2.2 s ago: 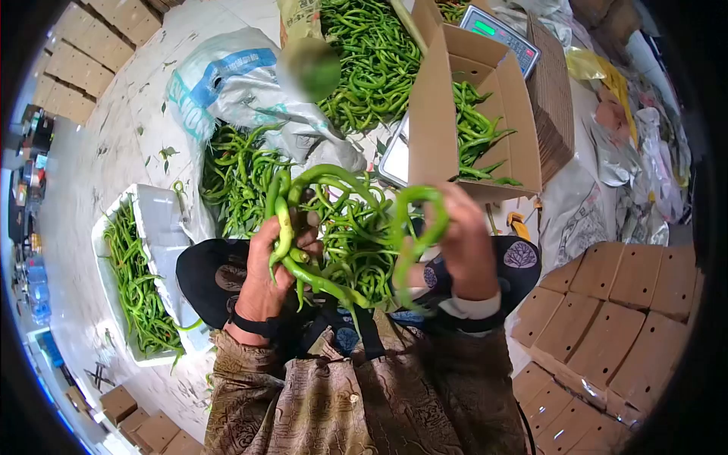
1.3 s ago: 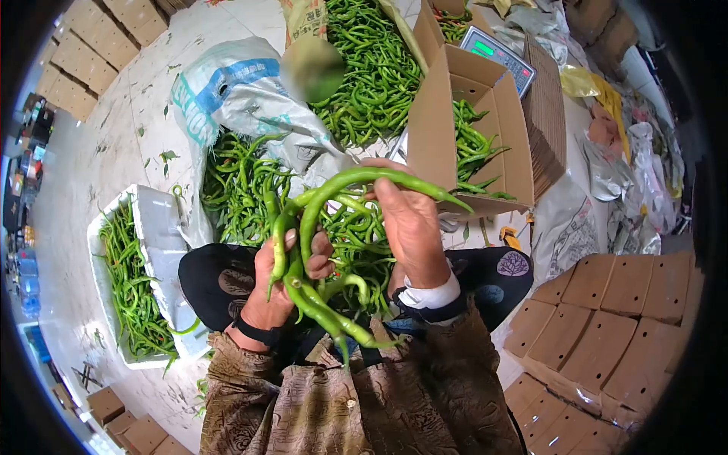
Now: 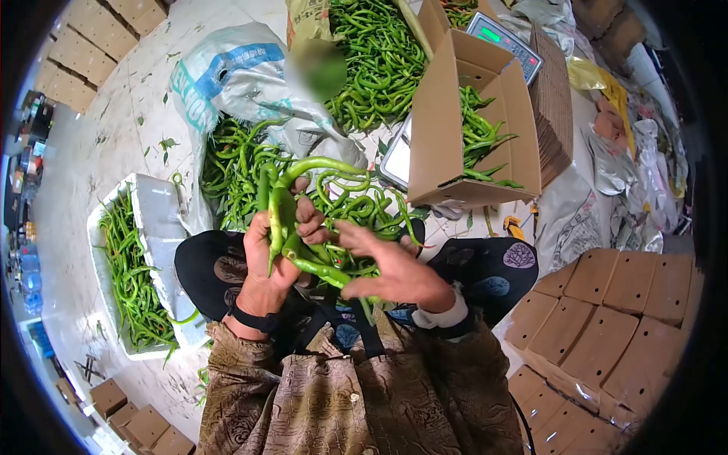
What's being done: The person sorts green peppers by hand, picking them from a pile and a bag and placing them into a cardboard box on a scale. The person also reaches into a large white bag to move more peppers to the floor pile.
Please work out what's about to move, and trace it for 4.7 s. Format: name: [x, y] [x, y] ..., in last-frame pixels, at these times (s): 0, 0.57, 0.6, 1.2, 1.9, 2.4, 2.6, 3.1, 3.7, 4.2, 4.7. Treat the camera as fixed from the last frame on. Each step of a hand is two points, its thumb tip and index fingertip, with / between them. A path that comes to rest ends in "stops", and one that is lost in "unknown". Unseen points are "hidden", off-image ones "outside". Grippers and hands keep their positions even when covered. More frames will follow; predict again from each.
bunch of green peppers: [289, 233] [325, 222] [327, 223] [319, 224] [376, 238] [373, 231] [390, 222] [403, 246] [401, 245] [402, 245] [413, 220]
left hand: [270, 207]/[305, 180] [317, 224]/[325, 195] [319, 224]/[327, 197] [317, 209]/[321, 200] [389, 254]/[375, 211] [386, 275]/[360, 210] [377, 283]/[376, 245] [352, 260]/[358, 236] [359, 263]/[371, 252] [369, 277]/[378, 259] [393, 289]/[395, 233]
right hand: [342, 275]/[340, 228] [343, 278]/[340, 247] [346, 278]/[343, 247] [441, 216]/[419, 222] [443, 197]/[413, 192] [368, 253]/[388, 206] [390, 235]/[403, 199] [427, 223]/[399, 202] [428, 213]/[401, 204] [418, 231]/[399, 204] [407, 234]/[418, 192]

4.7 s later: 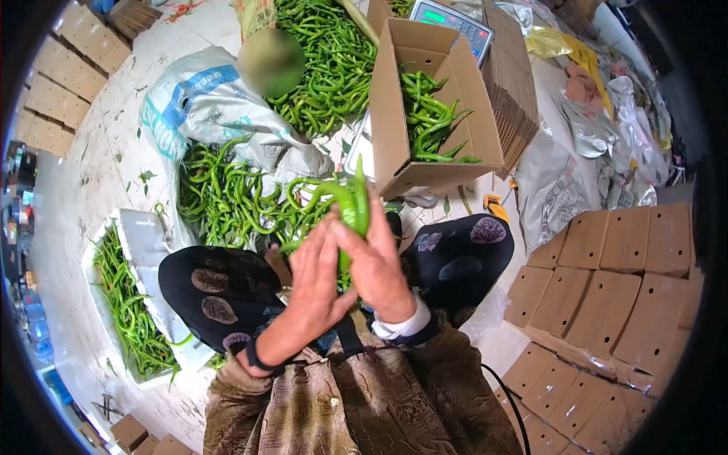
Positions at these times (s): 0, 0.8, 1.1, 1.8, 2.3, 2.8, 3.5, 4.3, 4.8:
bunch of green peppers: [353, 210] [335, 174] [339, 181] [363, 195] [356, 205] [339, 221] [372, 195] [393, 207] [465, 71]
hooked green pepper: hidden [459, 193] [441, 194] [396, 220] [399, 235] [422, 245] hidden hidden hidden
left hand: [350, 282]/[334, 225] [314, 191]/[345, 184] [332, 190]/[348, 182] [342, 193]/[364, 183] [361, 222]/[360, 199] [346, 249]/[344, 238] [372, 210]/[375, 183] [389, 209]/[390, 198] [362, 258]/[368, 235]
right hand: [341, 224]/[355, 183] [459, 212]/[456, 181] [441, 211]/[439, 183] [378, 234]/[377, 209] [378, 235]/[375, 223] [426, 219]/[414, 219] [454, 202]/[432, 187] [433, 217]/[439, 196] [501, 81]/[504, 77]

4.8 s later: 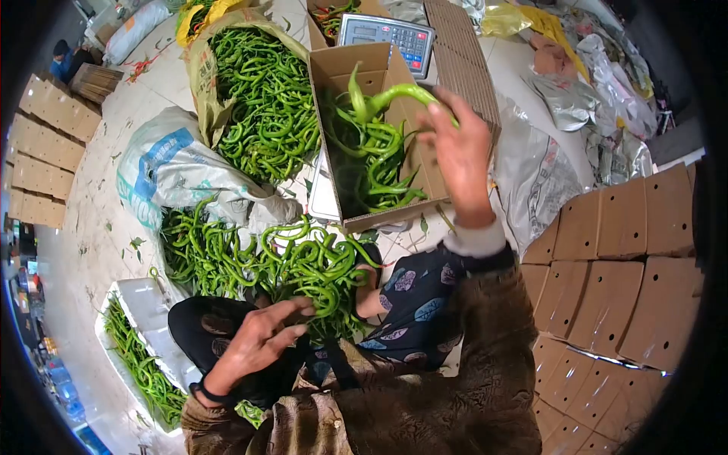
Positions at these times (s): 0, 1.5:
left hand: [302, 331]/[307, 306] [224, 258]/[216, 252]
right hand: [424, 106]/[433, 95] [271, 266]/[270, 265]

